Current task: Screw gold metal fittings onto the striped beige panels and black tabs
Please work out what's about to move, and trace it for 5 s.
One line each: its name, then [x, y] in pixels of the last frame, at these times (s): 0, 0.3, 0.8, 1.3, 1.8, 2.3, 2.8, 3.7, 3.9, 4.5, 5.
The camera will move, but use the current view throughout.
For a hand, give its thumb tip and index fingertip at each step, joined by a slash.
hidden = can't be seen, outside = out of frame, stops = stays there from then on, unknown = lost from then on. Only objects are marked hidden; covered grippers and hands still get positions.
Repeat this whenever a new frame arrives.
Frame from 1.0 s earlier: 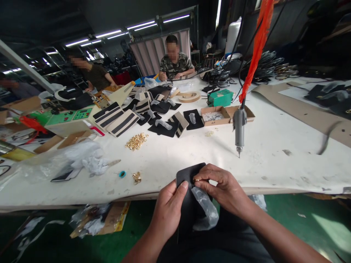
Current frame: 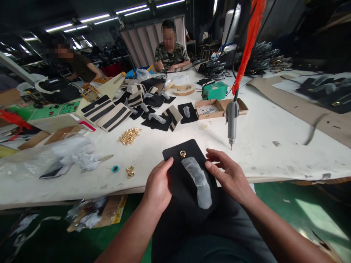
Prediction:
striped beige and black panel with wrapped handle: [189, 175] [196, 173] [183, 164] [181, 168] [186, 175] [177, 157] [188, 154] [193, 167] [196, 165] [194, 187] [196, 192]
gold metal fitting: [183, 154] [189, 144] [181, 145] [173, 146] [169, 142] [164, 138] [183, 138] [188, 150] [191, 149] hidden hidden
left hand: [175, 157]/[179, 154] [186, 162]/[192, 161] [186, 168]/[188, 167] [183, 170]/[185, 170] [186, 172]/[188, 177] [182, 168]/[185, 178] [192, 185]/[196, 195] [196, 179]/[188, 160] [191, 180]/[188, 162] [185, 158]/[177, 147] [196, 165]/[199, 155]
right hand: [207, 163]/[206, 153] [207, 161]/[207, 169] [196, 180]/[197, 177] [195, 185]/[187, 180] [192, 189]/[192, 186] [192, 176]/[193, 175] [200, 164]/[201, 150] [200, 170]/[198, 159] [196, 192]/[198, 159] [209, 162]/[199, 165] [211, 177]/[217, 194]

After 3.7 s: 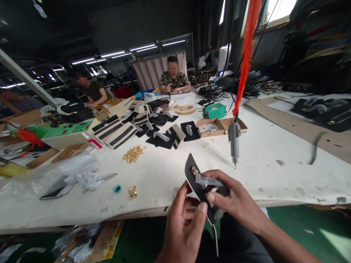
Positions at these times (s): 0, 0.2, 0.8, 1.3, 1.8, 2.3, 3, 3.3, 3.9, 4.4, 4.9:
striped beige and black panel with wrapped handle: [200, 188] [203, 187] [201, 210] [204, 218] [206, 211] [205, 215] [215, 219] [218, 223] [223, 233] [223, 236] [224, 236]
gray electric screwdriver: [234, 140] [234, 140] [234, 140] [234, 140] [234, 140] [234, 140] [234, 140] [234, 138] [237, 160] [238, 162] [235, 164]
left hand: [204, 202]/[195, 180] [198, 203]/[195, 183] [192, 178]/[183, 166] [202, 185]/[204, 175] [207, 187]/[206, 179] [210, 191]/[209, 182] [214, 194]/[216, 187] [215, 197]/[216, 189] [219, 198]/[216, 188] [219, 198]/[216, 189] [219, 195]/[217, 187]
right hand: [207, 192]/[205, 180] [205, 217]/[205, 180] [216, 183]/[206, 185] [219, 199]/[227, 220] [221, 193]/[224, 213] [220, 194]/[221, 217] [230, 189]/[241, 206] [226, 141]/[231, 142] [216, 166]/[222, 174] [212, 168]/[219, 177] [209, 173]/[217, 179]

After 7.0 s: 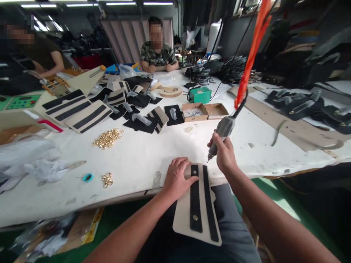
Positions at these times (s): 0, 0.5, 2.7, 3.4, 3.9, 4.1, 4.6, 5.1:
striped beige and black panel with wrapped handle: [141, 122] [141, 122] [141, 122] [136, 127] [130, 193] [120, 213] [113, 234] [123, 216]
gray electric screwdriver: [222, 134] [211, 135] stops
gold metal fitting: hidden hidden hidden hidden hidden hidden [105, 184] [119, 200]
left hand: [195, 177]/[192, 165] [193, 176]/[188, 177] [144, 177]/[149, 178] [147, 177]/[151, 177] unknown
right hand: [215, 134]/[214, 137] [207, 192]/[208, 184] [199, 161]/[201, 155] [135, 127]/[137, 120] [138, 192]/[137, 183] [118, 178]/[123, 176] [109, 181]/[107, 182] [121, 202]/[121, 200]

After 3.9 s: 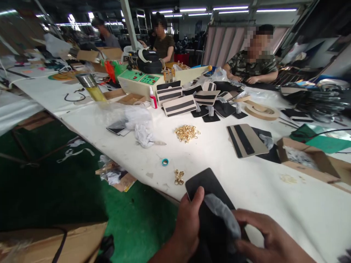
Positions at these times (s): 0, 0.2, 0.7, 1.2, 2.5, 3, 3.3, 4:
striped beige and black panel with wrapped handle: [214, 216] [205, 236] [192, 253] [213, 248] outside outside outside outside
gold metal fitting: hidden hidden [180, 175] [223, 231] outside hidden hidden hidden
right hand: [237, 232]/[230, 214] [217, 194]/[215, 191] [184, 175]/[182, 174] [228, 239]/[223, 231] outside outside outside [314, 251]/[312, 259]

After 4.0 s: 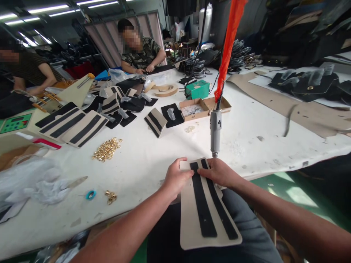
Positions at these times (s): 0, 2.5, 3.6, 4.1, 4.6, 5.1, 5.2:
striped beige and black panel with wrapped handle: [207, 205] [204, 194] [208, 195] stops
left hand: [193, 173]/[188, 160] [197, 178]/[196, 170] stops
right hand: [199, 171]/[202, 175] [221, 132]/[220, 135] [195, 172]/[197, 175] [195, 171]/[197, 176] [194, 170]/[196, 170] [209, 144]/[215, 137] [204, 140]/[208, 136]

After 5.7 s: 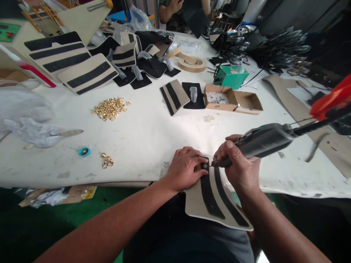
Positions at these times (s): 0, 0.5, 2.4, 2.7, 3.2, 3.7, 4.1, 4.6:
striped beige and black panel with wrapped handle: [214, 197] [216, 198] [213, 199] [210, 188] [209, 184] [210, 185] [206, 183] [166, 207]
gray electric screwdriver: [258, 144] [251, 146] [249, 141] [273, 151] [298, 150] [299, 154] stops
left hand: [207, 173]/[208, 164] [209, 173]/[207, 164] [208, 169]/[207, 164] [206, 173]/[207, 164] [206, 173]/[207, 163] [206, 171]/[206, 162] [206, 169]/[205, 163] [169, 217]/[164, 196]
right hand: [225, 142]/[228, 142] [219, 145]/[222, 147] [211, 149]/[214, 156] [221, 147]/[217, 145] [238, 139]/[231, 140] [266, 157]/[274, 145] [227, 209]/[220, 206] [183, 195]/[186, 196]

